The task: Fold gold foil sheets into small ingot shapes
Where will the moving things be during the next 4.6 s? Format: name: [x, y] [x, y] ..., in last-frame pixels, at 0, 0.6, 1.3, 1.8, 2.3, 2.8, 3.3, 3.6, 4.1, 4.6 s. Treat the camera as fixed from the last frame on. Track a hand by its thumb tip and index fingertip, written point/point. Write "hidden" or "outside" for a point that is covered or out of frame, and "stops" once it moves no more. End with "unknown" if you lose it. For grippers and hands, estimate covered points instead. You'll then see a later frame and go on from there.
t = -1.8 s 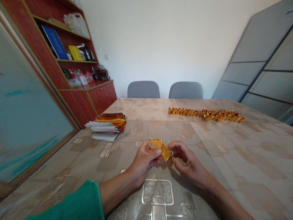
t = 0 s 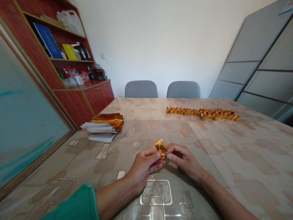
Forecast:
left hand: [166, 153]/[163, 154] [164, 150]/[167, 157] [166, 153]/[168, 158] [165, 153]/[167, 154] [166, 154]/[168, 156] [165, 152]/[167, 154] [164, 150]/[165, 152] [164, 149]/[164, 151] [167, 154]/[162, 154] [165, 152]/[159, 155]
right hand: [167, 154]/[167, 159] [165, 152]/[170, 157] [165, 153]/[168, 158] [165, 156]/[169, 161] [162, 154]/[165, 159] [165, 154]/[168, 156] [167, 152]/[169, 155] [166, 152]/[168, 152] [165, 154]/[169, 156] [166, 150]/[169, 155]

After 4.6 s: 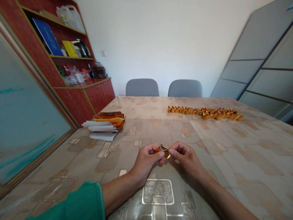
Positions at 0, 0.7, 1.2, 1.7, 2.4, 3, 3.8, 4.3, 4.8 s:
gold foil ingot: [164, 151] [167, 156] [164, 150] [166, 143] [164, 143] [170, 153] [169, 160] stops
left hand: [168, 152]/[161, 154] [172, 158]/[165, 157] [169, 152]/[161, 152] [164, 145]/[160, 146] [165, 143]/[165, 145] [168, 152]/[168, 155] [167, 154]/[165, 151] [166, 154]/[166, 152] [166, 157]/[164, 153]
right hand: [169, 149]/[171, 154] [166, 154]/[167, 155] [167, 153]/[169, 158] [167, 147]/[168, 151] [178, 141]/[166, 147] [173, 147]/[177, 161] [176, 153]/[175, 162] [173, 154]/[170, 160] [173, 155]/[171, 160]

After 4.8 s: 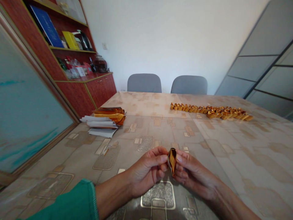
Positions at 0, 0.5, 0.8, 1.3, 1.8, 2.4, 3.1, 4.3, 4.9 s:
left hand: [168, 159]/[166, 153] [168, 156]/[166, 152] [168, 156]/[166, 153] [171, 156]/[164, 156] [171, 155]/[163, 157] [170, 156]/[165, 157] [167, 155]/[167, 149] [165, 157]/[168, 158] [166, 159]/[167, 162]
right hand: [175, 156]/[173, 161] [174, 157]/[170, 156] [175, 158]/[170, 157] [173, 160]/[173, 160] [172, 160]/[170, 160] [169, 159]/[167, 163] [179, 144]/[170, 164] [173, 158]/[168, 148] [169, 166]/[174, 169]

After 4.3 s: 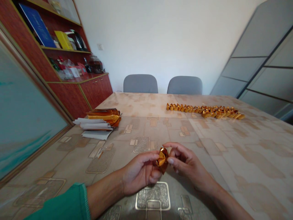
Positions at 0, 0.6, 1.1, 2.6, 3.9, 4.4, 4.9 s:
gold foil ingot: [162, 159] [162, 164] [163, 160] [162, 169] [161, 155] [162, 158] [160, 162]
left hand: [160, 157]/[163, 158] [161, 160]/[162, 163] [161, 157]/[162, 157] [169, 166]/[165, 159] [159, 151]/[160, 148] [161, 154]/[158, 151] [162, 159]/[160, 157]
right hand: [168, 158]/[163, 148] [164, 167]/[169, 169] [168, 166]/[168, 167] [166, 159]/[165, 168] [169, 171]/[163, 163] [167, 158]/[163, 165] [161, 161]/[158, 172]

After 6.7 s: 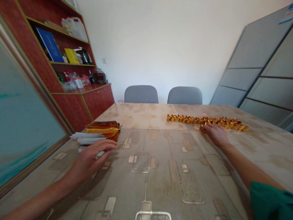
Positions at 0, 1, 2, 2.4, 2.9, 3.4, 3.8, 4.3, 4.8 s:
gold foil sheet with white back: hidden hidden [171, 188] [172, 217] [171, 204] [171, 199] stops
left hand: [112, 153]/[115, 152] [86, 135]/[83, 140] [150, 201]/[148, 166] outside [152, 207]/[149, 212] [154, 194]/[147, 202] [150, 196]/[147, 199] [164, 217]/[174, 212] outside/[177, 214]
right hand: [203, 130]/[204, 133] [176, 134]/[174, 137] [184, 189]/[177, 183] outside/[183, 216] [191, 204]/[189, 211] [186, 193]/[196, 204] [185, 193]/[194, 202] [185, 192]/[194, 202] [190, 189]/[191, 188]

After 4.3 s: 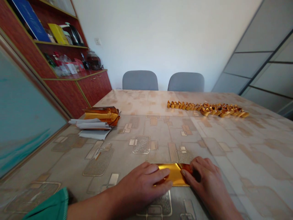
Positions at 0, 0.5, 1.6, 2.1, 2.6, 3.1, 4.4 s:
left hand: [163, 189]/[172, 185] [164, 192]/[175, 186] [146, 189]/[156, 187] [157, 201]/[162, 187] [159, 209]/[164, 190] [157, 187]/[159, 187] [155, 187]/[155, 184]
right hand: [183, 169]/[190, 177] [187, 167]/[188, 166] [184, 215]/[181, 182] [186, 204]/[180, 182] [182, 204]/[179, 176] [179, 193]/[173, 178] [170, 182]/[168, 192]

